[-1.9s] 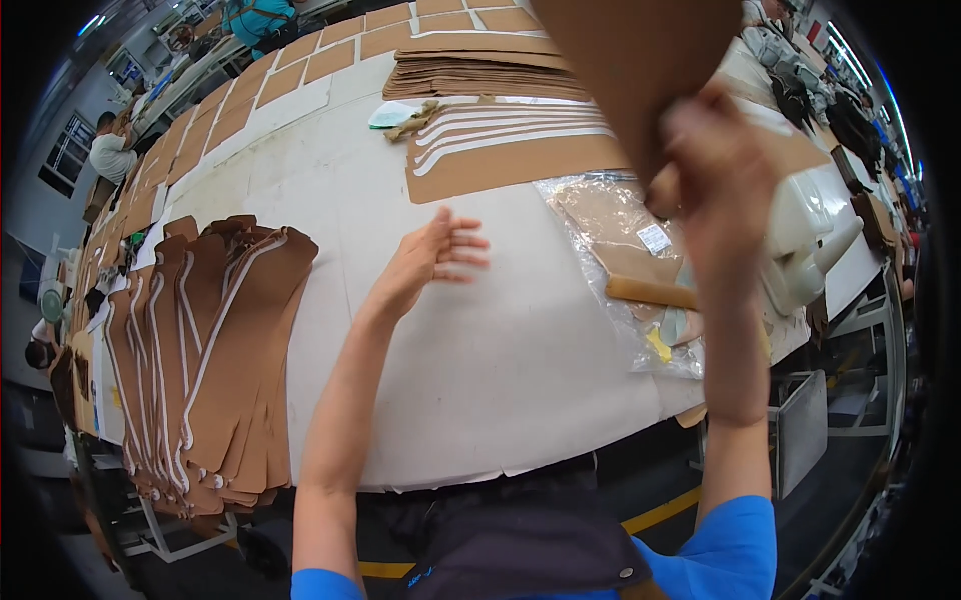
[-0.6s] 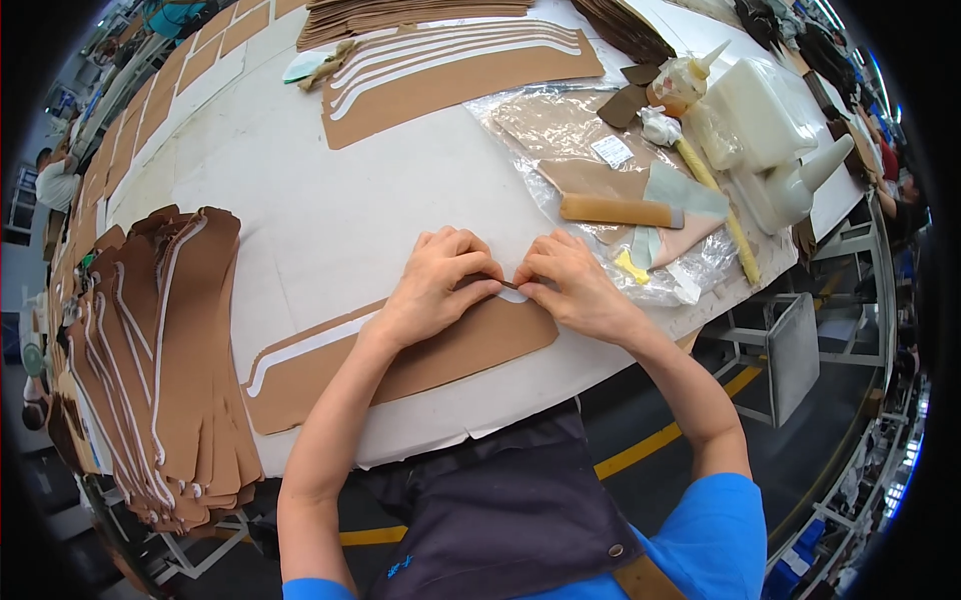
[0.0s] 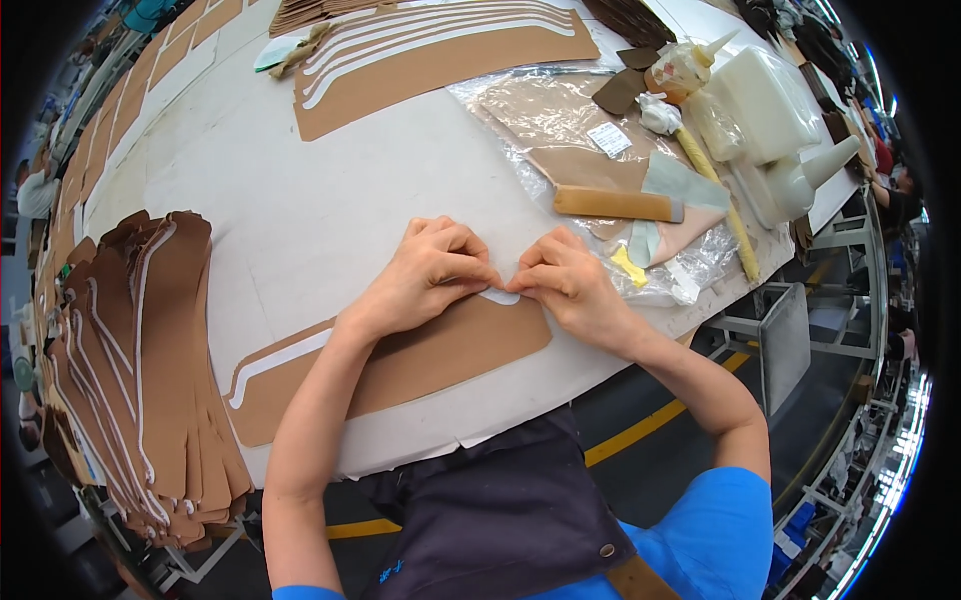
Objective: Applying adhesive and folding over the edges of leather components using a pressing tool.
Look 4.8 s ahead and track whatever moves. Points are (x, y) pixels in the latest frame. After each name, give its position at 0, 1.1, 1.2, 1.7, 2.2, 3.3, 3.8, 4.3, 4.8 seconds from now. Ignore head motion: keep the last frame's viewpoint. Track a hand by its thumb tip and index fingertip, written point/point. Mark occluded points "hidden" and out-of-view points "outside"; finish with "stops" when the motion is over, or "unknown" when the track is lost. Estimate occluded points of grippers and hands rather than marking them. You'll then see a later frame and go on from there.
brown leather panel with white tape: (398, 364) (368, 363) (365, 363) (471, 345) (480, 363) (479, 362) (485, 360) (482, 359) (385, 338)
left hand: (480, 290)/(494, 286) (470, 333)/(477, 301) (468, 340)/(478, 309) (345, 397)/(338, 381) (368, 394)/(351, 378) (361, 384)/(340, 351) (364, 384)/(347, 350) (334, 372)/(326, 350) (231, 348)/(222, 334)
right hand: (525, 294)/(517, 289) (521, 312)/(498, 286) (532, 312)/(507, 281) (641, 292)/(619, 273) (369, 340)/(375, 325) (388, 342)/(364, 355) (400, 326)/(372, 344) (410, 303)/(355, 303) (593, 224)/(580, 191)

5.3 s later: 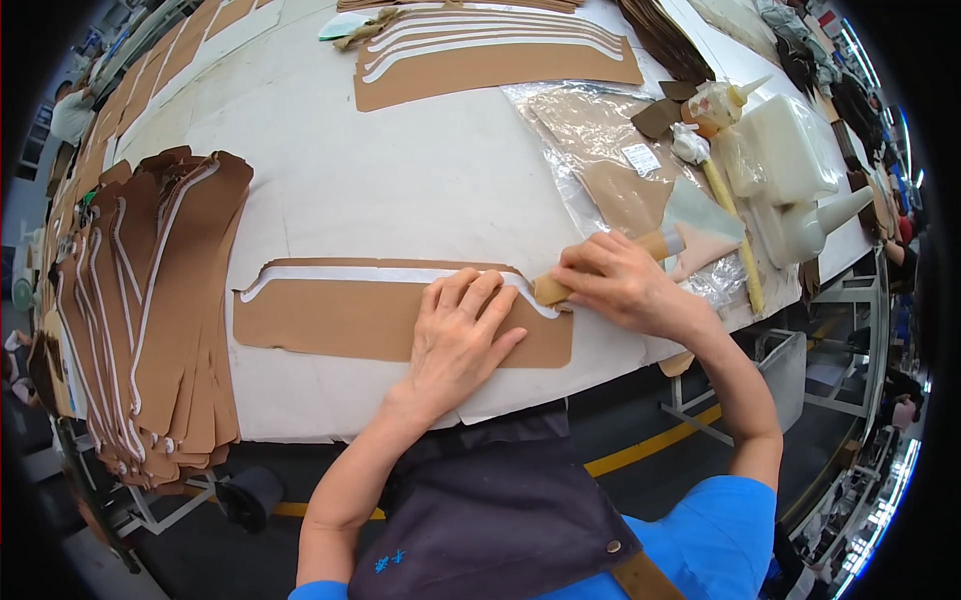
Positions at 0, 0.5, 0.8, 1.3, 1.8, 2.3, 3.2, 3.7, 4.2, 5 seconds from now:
brown leather panel with white tape: (398, 312) (392, 336) (394, 343) (396, 344) (394, 343) (390, 341) (393, 349) (384, 346) (378, 344) (423, 388)
flat amber pressing tool with gray band: (613, 265) (605, 305) (605, 308) (586, 276) (574, 273) (553, 258) (459, 230) (392, 212) (331, 200) (389, 238)
left hand: (514, 333)/(512, 291) (506, 366)/(514, 328) (507, 376)/(515, 339) (504, 377)/(509, 338) (506, 385)/(503, 345) (497, 380)/(487, 341) (436, 364)/(413, 323) (364, 326)/(344, 295) (344, 314)/(296, 277) (408, 367)/(361, 326)
right hand: (578, 300)/(560, 274) (573, 345)/(555, 318) (573, 352)/(556, 330) (565, 336)/(544, 317) (556, 333)/(548, 323) (537, 324)/(532, 318) (460, 293)/(452, 292) (396, 269)/(394, 273) (340, 249)/(342, 255) (404, 290)/(384, 290)

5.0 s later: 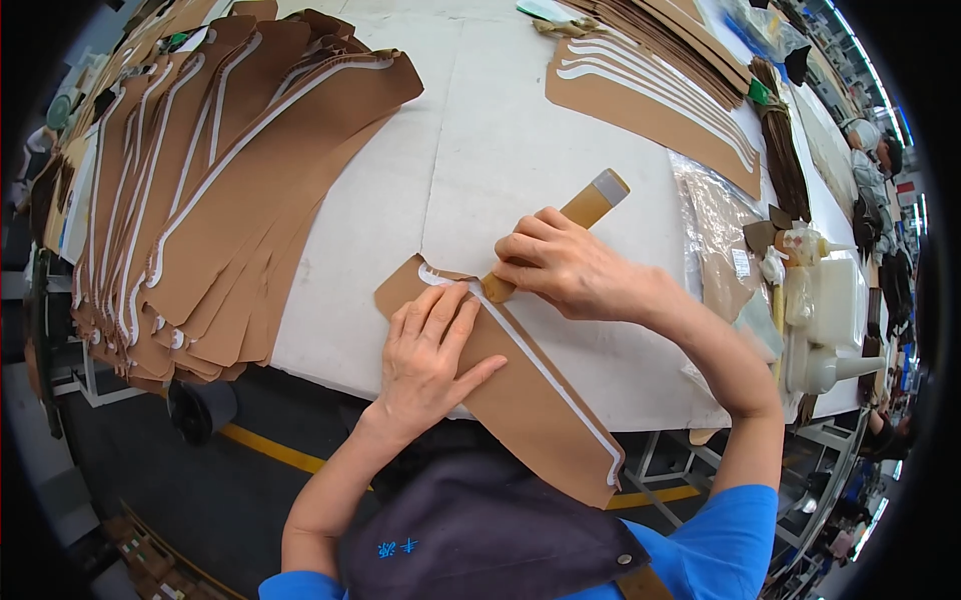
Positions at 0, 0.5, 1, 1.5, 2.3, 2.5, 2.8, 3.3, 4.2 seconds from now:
brown leather panel with white tape: (508, 382) (504, 380) (507, 381) (510, 384) (509, 389) (507, 389) (508, 389) (509, 386) (522, 401)
flat amber pressing tool with gray band: (557, 234) (529, 208) (497, 201) (726, 303) (722, 316) stops
left hand: (496, 356)/(472, 300) (496, 356)/(474, 300) (492, 354)/(475, 302) (464, 315)/(467, 290) (459, 304)/(462, 273) (461, 301)/(463, 273) (460, 296)/(463, 272) (445, 306)/(469, 280) (460, 322)/(449, 307)
right hand: (527, 284)/(510, 275) (509, 267)/(504, 268) (481, 262)/(477, 263) (701, 304)/(706, 280) (499, 298)/(481, 281) (504, 299)/(475, 279) (504, 308)/(473, 280) (579, 300)/(563, 283) (649, 159)/(645, 153)

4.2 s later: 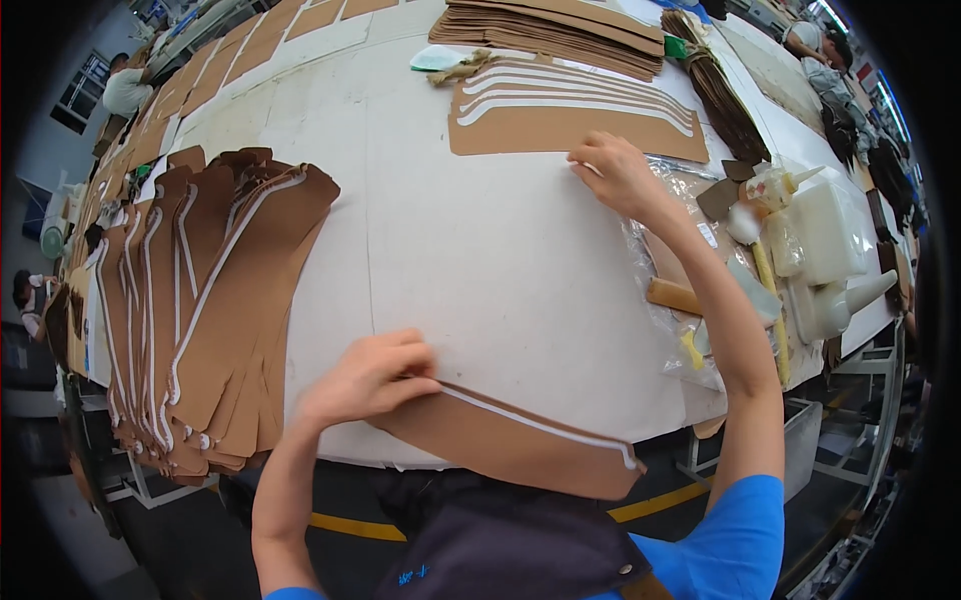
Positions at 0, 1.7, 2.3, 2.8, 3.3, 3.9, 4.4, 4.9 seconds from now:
brown leather panel with white tape: (503, 441) (254, 308) stops
brown leather panel with white tape: (578, 127) (510, 352) (489, 378) (494, 392) (487, 394) (489, 387) (477, 383) (459, 376)
left hand: (424, 385)/(411, 373) (440, 280)/(465, 295) (467, 348)/(471, 322) (577, 354)/(578, 346) (566, 352)/(578, 347) (556, 354)/(577, 342) (550, 370)/(566, 347) (518, 385)/(535, 365)
right hand: (575, 168)/(571, 163) (429, 423)/(426, 395) (595, 359)/(594, 346) (603, 361)/(600, 356) (595, 360)/(591, 359) (603, 385)/(596, 364) (592, 372)/(578, 348) (618, 379)/(609, 354)

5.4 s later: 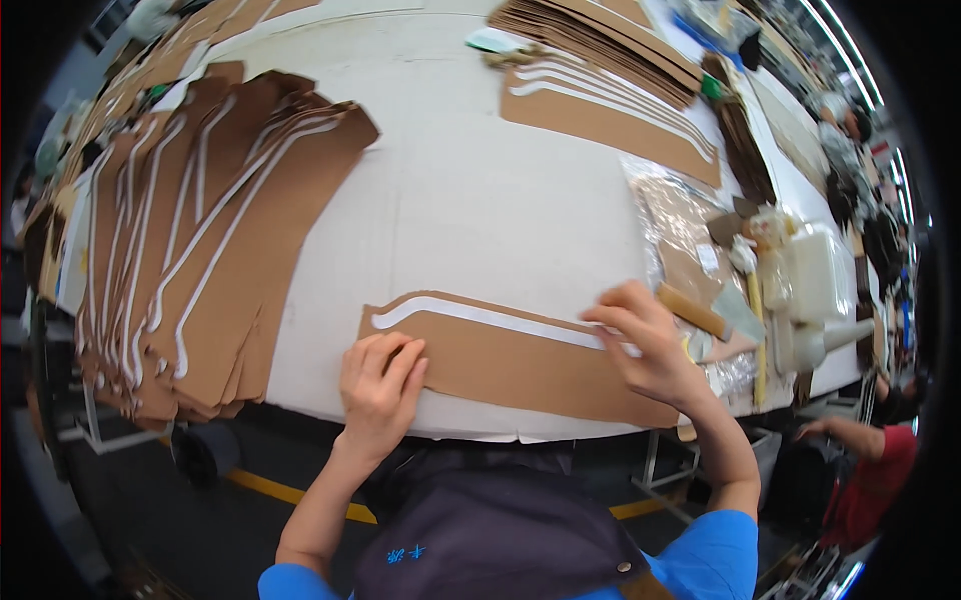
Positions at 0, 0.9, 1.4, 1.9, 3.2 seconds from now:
brown leather panel with white tape: (518, 360) (501, 373) (502, 373) (510, 371) (473, 362)
left hand: (414, 361)/(413, 344) (404, 361)/(387, 332) (399, 361)/(383, 328) (382, 346)/(380, 313) (350, 317)/(351, 305)
right hand: (600, 332)/(587, 319) (407, 315)/(405, 310) (414, 315)/(395, 320) (424, 315)/(401, 324) (435, 318)/(420, 298)

